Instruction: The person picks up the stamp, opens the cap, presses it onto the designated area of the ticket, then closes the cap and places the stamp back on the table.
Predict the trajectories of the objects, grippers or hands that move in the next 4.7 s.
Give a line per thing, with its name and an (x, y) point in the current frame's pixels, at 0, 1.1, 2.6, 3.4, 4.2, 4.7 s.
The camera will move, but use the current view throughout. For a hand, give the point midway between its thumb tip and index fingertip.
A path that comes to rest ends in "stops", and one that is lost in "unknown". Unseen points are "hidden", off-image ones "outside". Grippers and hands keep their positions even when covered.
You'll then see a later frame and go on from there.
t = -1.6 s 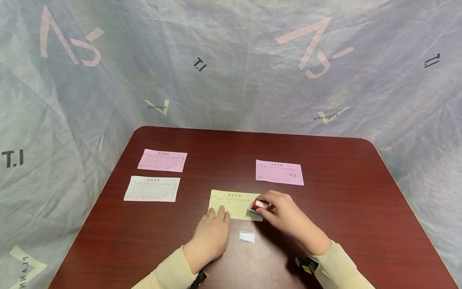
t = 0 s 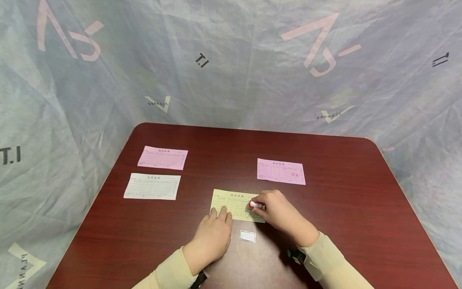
red and white stamp: (256, 206) (255, 206) (263, 202) (291, 212) (297, 217) (300, 217)
yellow paper ticket: (238, 206) (238, 206) (238, 206) (250, 205) (262, 203) (268, 202)
left hand: (230, 225) (230, 225) (228, 225) (237, 221) (249, 221) (253, 219)
right hand: (252, 208) (253, 207) (262, 204) (293, 213) (298, 218) (301, 218)

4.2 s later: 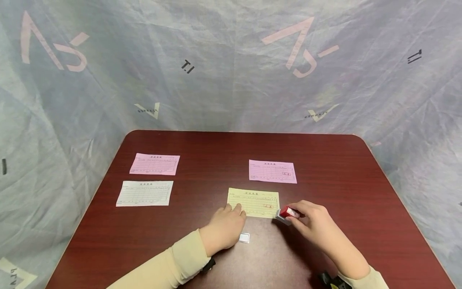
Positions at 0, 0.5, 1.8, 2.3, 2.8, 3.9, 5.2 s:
red and white stamp: (287, 214) (290, 215) (296, 215) (297, 215) (298, 215) (294, 215) (280, 219)
yellow paper ticket: (253, 203) (259, 202) (274, 200) stops
left hand: (241, 221) (246, 219) (261, 220) (264, 219) (265, 218) (262, 220) (245, 228)
right hand: (288, 215) (291, 215) (298, 216) (300, 216) (300, 216) (296, 215) (280, 219)

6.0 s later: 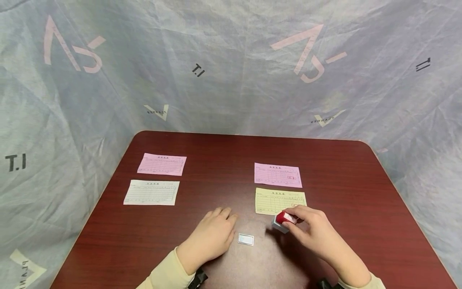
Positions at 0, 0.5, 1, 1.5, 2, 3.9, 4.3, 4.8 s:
left hand: (236, 223) (230, 218) (224, 211) (215, 205) (200, 196) unknown

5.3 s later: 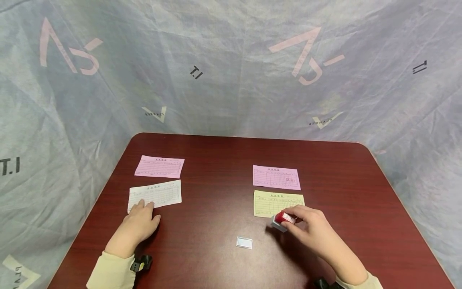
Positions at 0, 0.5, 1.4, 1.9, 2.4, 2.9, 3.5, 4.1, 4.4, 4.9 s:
red and white stamp: (282, 220) (281, 219) (279, 220) (277, 218) (271, 216) (264, 214) (255, 212) (249, 211) (248, 210) (239, 211)
white paper ticket: (155, 195) (162, 196) (178, 196) (186, 196) (196, 198) (204, 200) (211, 204) (217, 207) (219, 208) (221, 210)
left hand: (154, 211) (159, 212) (177, 212) (181, 213) (190, 216) (201, 219) (207, 221) (210, 224) (211, 226) (213, 228)
right hand: (282, 221) (282, 221) (280, 220) (277, 219) (271, 217) (264, 214) (255, 213) (247, 212) (246, 211) (237, 210)

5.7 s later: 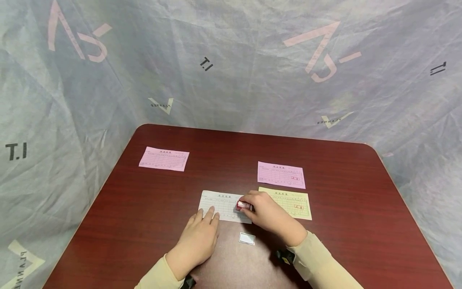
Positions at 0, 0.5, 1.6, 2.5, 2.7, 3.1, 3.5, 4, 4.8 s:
red and white stamp: (242, 206) (241, 206) (241, 207) (241, 206) (241, 206) (240, 206) (241, 206) (241, 206) (264, 205)
white paper ticket: (226, 206) (226, 206) (226, 206) (226, 206) (226, 206) (226, 206) (226, 206) (226, 206) (223, 197)
right hand: (240, 207) (240, 209) (241, 210) (240, 210) (240, 210) (240, 210) (241, 210) (241, 209) (265, 205)

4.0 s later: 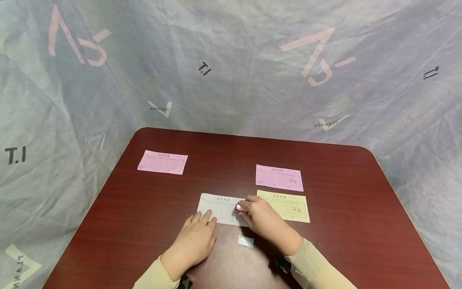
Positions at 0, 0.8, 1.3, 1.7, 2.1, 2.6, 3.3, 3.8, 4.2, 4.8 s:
red and white stamp: (240, 209) (263, 208) (266, 210) stops
white paper ticket: (224, 210) (221, 200) (223, 190) (225, 183) (227, 179) (229, 176) (230, 173) stops
left hand: (216, 229) (214, 220) (216, 209) (219, 201) (220, 197) (222, 192) (223, 187) (223, 187) (224, 183) (232, 200)
right hand: (239, 211) (263, 207) (268, 209) stops

